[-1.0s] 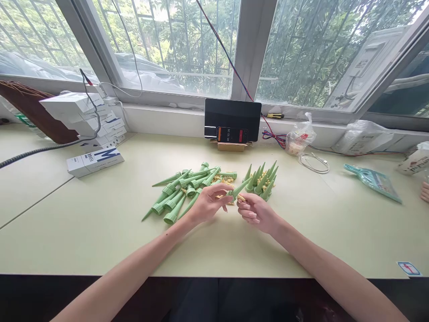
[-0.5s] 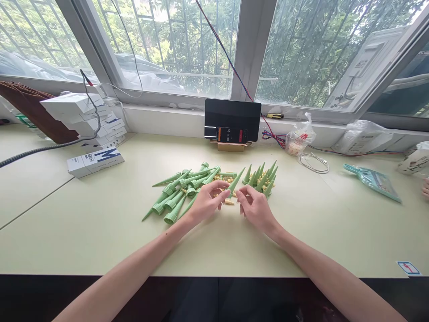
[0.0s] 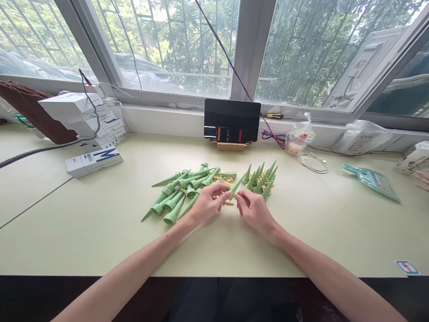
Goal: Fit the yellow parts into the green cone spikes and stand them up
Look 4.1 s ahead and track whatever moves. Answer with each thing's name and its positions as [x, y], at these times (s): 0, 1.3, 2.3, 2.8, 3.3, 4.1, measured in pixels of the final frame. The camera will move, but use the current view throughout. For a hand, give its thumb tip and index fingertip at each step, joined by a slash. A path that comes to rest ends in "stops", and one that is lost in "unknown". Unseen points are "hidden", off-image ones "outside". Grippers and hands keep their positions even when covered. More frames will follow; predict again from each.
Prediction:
left hand: [233, 193]/[233, 192] [233, 191]/[234, 191] [234, 192]/[234, 197] [234, 193]/[235, 193] [235, 193]/[237, 195] [237, 199]/[237, 210]

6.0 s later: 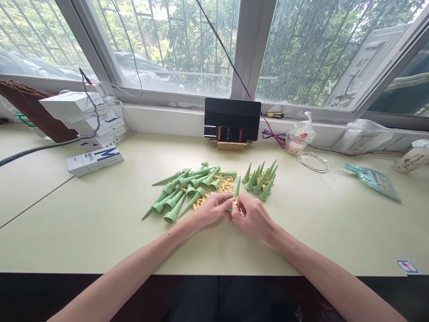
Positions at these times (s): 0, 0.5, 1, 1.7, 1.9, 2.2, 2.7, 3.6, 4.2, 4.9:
green plastic cone spike: [237, 190] [237, 189] [235, 185] [228, 189] [226, 197] [222, 202] [223, 206] stops
small yellow plastic part: [237, 203] [237, 203] [236, 198] [234, 193] [232, 198] [230, 203] [232, 198] [235, 194] [236, 192] hidden
left hand: [240, 203]/[245, 209] [239, 202]/[244, 209] [235, 194]/[236, 203] [232, 191]/[230, 197] [228, 187]/[226, 182] [225, 189]/[224, 181] [224, 190]/[226, 194] [224, 186]/[226, 186] [220, 186]/[222, 187] [217, 201]/[217, 203]
right hand: [235, 205]/[243, 212] [234, 205]/[242, 212] [235, 200]/[242, 208] [235, 193]/[237, 202] [232, 198]/[235, 207] [230, 203]/[234, 214] [232, 199]/[232, 207] [236, 194]/[235, 199] [237, 191]/[238, 198] [233, 196]/[246, 204]

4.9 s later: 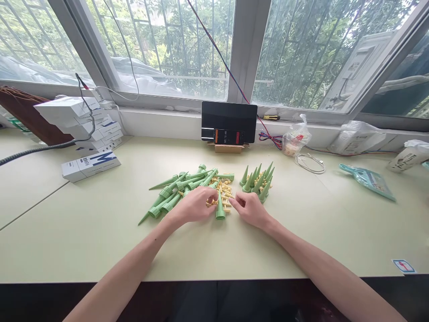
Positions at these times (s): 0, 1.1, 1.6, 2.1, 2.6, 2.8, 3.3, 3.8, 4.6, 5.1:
left hand: [215, 204]/[214, 207] [215, 193]/[214, 197] [219, 193]/[222, 197] [224, 196]/[225, 198] [227, 197]/[230, 198] [227, 196]/[230, 199] [230, 197]/[232, 193] [228, 195]/[228, 198] [230, 207]/[224, 210] [232, 208]/[224, 209]

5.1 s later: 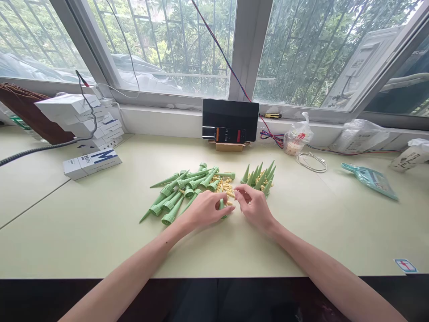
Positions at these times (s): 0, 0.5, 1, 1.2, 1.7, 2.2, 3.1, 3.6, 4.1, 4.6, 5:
green plastic cone spike: [221, 206] [222, 204] [222, 187] [220, 179] [217, 177] [217, 178] [218, 179] [220, 181] [221, 182] stops
left hand: [233, 207]/[225, 208] [233, 211]/[226, 206] [229, 195]/[227, 184] [227, 188]/[219, 171] [226, 185]/[223, 188] [227, 186]/[223, 189] [227, 188]/[226, 193] [229, 190]/[229, 192] [232, 192]/[232, 194] stops

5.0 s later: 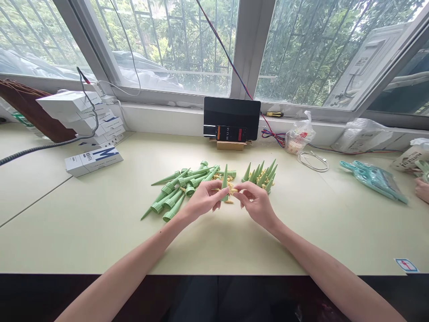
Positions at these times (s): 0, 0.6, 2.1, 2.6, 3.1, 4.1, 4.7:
right hand: [235, 193]/[234, 192] [235, 194]/[232, 193] [233, 196]/[233, 193] [234, 194]/[233, 197] [235, 192]/[236, 203] [234, 193]/[234, 198] [235, 192]/[241, 206]

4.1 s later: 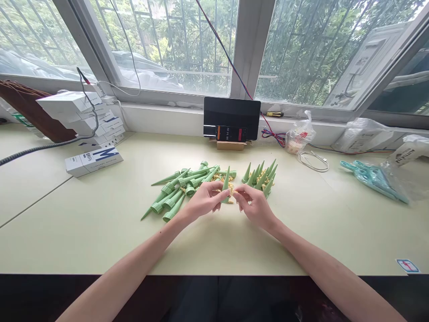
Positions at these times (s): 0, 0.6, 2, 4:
right hand: [234, 194]/[234, 198] [236, 192]/[241, 206] [235, 193]/[241, 205] [234, 196]/[238, 203]

